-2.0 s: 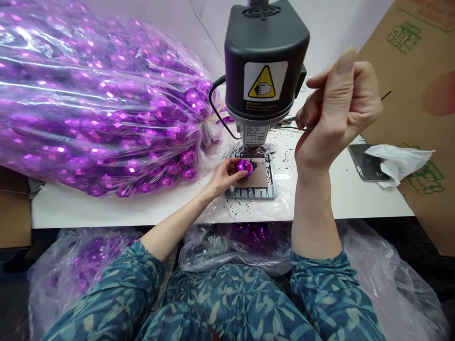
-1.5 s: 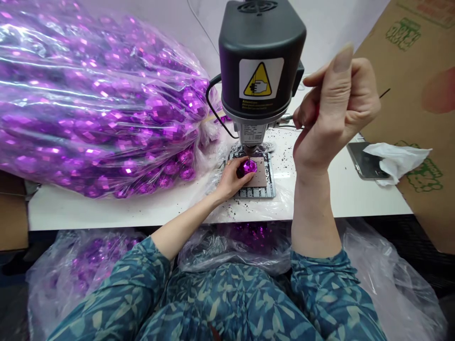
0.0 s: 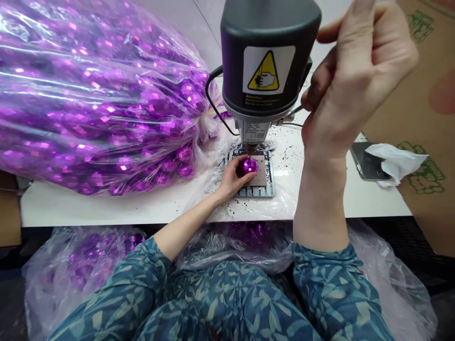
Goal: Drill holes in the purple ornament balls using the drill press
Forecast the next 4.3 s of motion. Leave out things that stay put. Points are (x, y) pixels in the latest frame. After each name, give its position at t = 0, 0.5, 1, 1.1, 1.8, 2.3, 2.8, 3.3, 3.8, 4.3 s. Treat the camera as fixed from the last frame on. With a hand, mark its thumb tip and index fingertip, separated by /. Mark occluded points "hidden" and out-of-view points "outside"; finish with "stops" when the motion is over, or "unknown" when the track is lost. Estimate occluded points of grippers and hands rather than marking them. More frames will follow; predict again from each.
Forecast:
purple faceted ornament ball: (250, 167) (257, 205) hidden hidden hidden hidden hidden hidden hidden hidden
purple faceted ornament ball: hidden hidden hidden hidden (223, 143) (232, 166) (246, 165) (250, 167) stops
drill press feed lever: (301, 108) (301, 105) (302, 103) (302, 102) (301, 103) (301, 105) (301, 107) (302, 107) (295, 123) (293, 127)
left hand: (256, 174)/(249, 157) (260, 220)/(266, 212) (223, 156)/(228, 152) (221, 144)/(225, 139) (224, 132)/(227, 135) (231, 164)/(233, 156) (250, 173)/(246, 157) (255, 174)/(249, 158) stops
right hand: outside/(326, 47) outside/(324, 41) outside/(328, 41) outside/(328, 38) outside/(326, 43) outside/(328, 41) outside/(326, 46) outside/(325, 55) (359, 81)/(309, 115) (334, 134)/(304, 136)

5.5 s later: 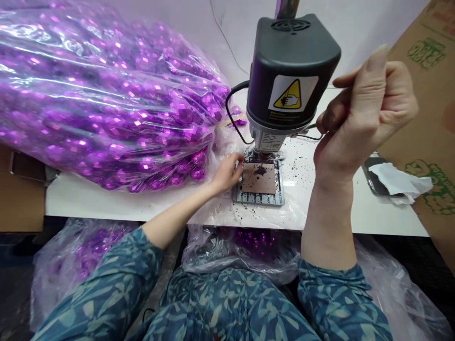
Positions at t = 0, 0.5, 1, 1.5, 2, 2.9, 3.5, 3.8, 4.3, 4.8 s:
purple faceted ornament ball: hidden hidden hidden (241, 169) (242, 175) (243, 168) (251, 168) (252, 170) (256, 171) (259, 175)
right hand: (393, 45)/(336, 89) (385, 56)/(331, 90) (389, 64)/(334, 98) (403, 61)/(336, 100) (405, 66)/(331, 103) (400, 71)/(334, 106) (402, 65)/(327, 106) (399, 58)/(335, 99) (383, 24)/(341, 73) (381, 15)/(340, 73)

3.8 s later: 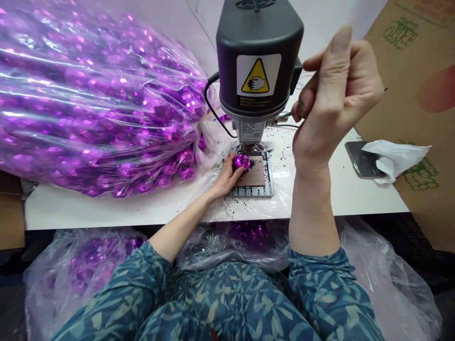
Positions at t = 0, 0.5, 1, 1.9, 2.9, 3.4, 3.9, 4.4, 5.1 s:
purple faceted ornament ball: (242, 163) (246, 163) (248, 167) (249, 168) (248, 166) (258, 229) hidden hidden hidden
drill press feed lever: (291, 114) (292, 107) (291, 107) (286, 122) (289, 112) (291, 107) (291, 106) (291, 108) (291, 110)
left hand: (244, 166)/(238, 153) (247, 171)/(242, 155) (254, 175)/(245, 159) (254, 176)/(245, 160) (254, 174)/(243, 160) (262, 250)/(271, 225) (221, 138)/(220, 136) (216, 147)/(219, 136) (230, 153)/(234, 156)
right hand: (355, 21)/(306, 77) outside/(311, 50) outside/(310, 50) (331, 103)/(297, 122) (346, 7)/(306, 78) outside/(311, 57) (341, 6)/(311, 58) (341, 8)/(310, 63) (340, 13)/(309, 65)

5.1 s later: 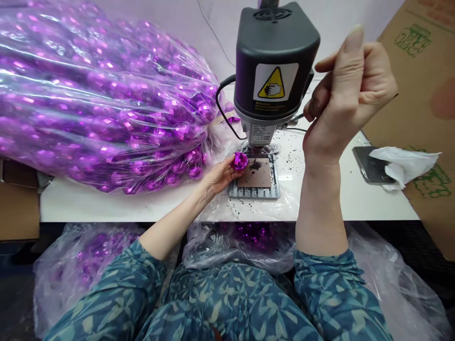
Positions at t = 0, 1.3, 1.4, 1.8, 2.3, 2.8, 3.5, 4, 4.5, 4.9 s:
purple faceted ornament ball: (240, 162) (253, 169) (254, 169) (255, 169) (255, 169) (255, 169) (267, 222) hidden hidden hidden
drill press feed lever: (302, 116) (304, 118) (304, 118) (302, 121) (298, 127) (297, 130) (302, 115) stops
left hand: (237, 155)/(240, 157) (257, 175)/(251, 161) (258, 175)/(252, 162) (259, 176)/(253, 162) (259, 176)/(253, 162) (259, 176)/(253, 162) (269, 235)/(272, 218) (215, 155)/(221, 153) unknown
right hand: (354, 27)/(323, 73) (423, 12)/(323, 81) (413, 26)/(320, 84) (372, 53)/(314, 102) (342, 121)/(309, 132) (327, 147)/(301, 145) (367, 26)/(321, 76) (367, 34)/(316, 79) (369, 38)/(316, 84) (382, 36)/(316, 87)

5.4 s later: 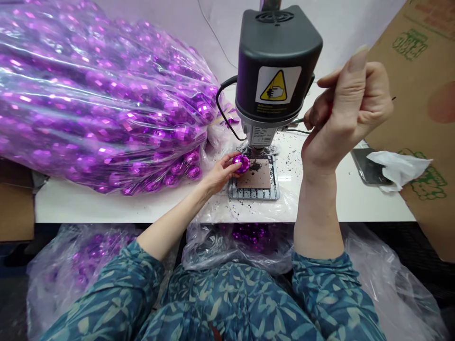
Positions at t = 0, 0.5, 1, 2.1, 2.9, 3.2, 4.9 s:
purple faceted ornament ball: (241, 165) (243, 167) (249, 165) (255, 170) (255, 171) (255, 170) hidden
drill press feed lever: (303, 120) (304, 122) (305, 121) (305, 122) (299, 132) (299, 135) (305, 115)
left hand: (241, 160)/(241, 154) (243, 162)/(241, 155) (252, 172)/(246, 156) (259, 178)/(253, 162) stops
right hand: (390, 49)/(319, 95) (376, 45)/(320, 102) (384, 57)/(316, 97) (369, 59)/(318, 99) (331, 141)/(307, 141) (321, 155)/(301, 151) (369, 47)/(318, 97)

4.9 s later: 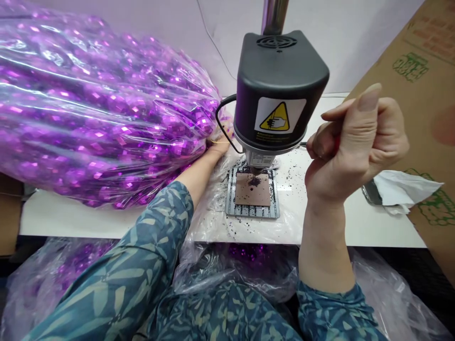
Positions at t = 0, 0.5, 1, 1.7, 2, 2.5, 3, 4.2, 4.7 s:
purple faceted ornament ball: hidden (225, 152) (228, 179) (242, 180) (246, 179) (251, 184) (253, 186) (257, 233) hidden
drill press feed lever: (306, 145) (309, 147) (305, 148) (305, 151) (306, 153) (307, 154) (304, 158) (306, 148) (306, 145)
right hand: (380, 83)/(321, 127) (377, 88)/(322, 129) (379, 93)/(321, 126) (381, 99)/(320, 129) (400, 106)/(319, 132) (392, 105)/(319, 133) (374, 133)/(310, 156) (383, 77)/(317, 124) (383, 84)/(317, 127)

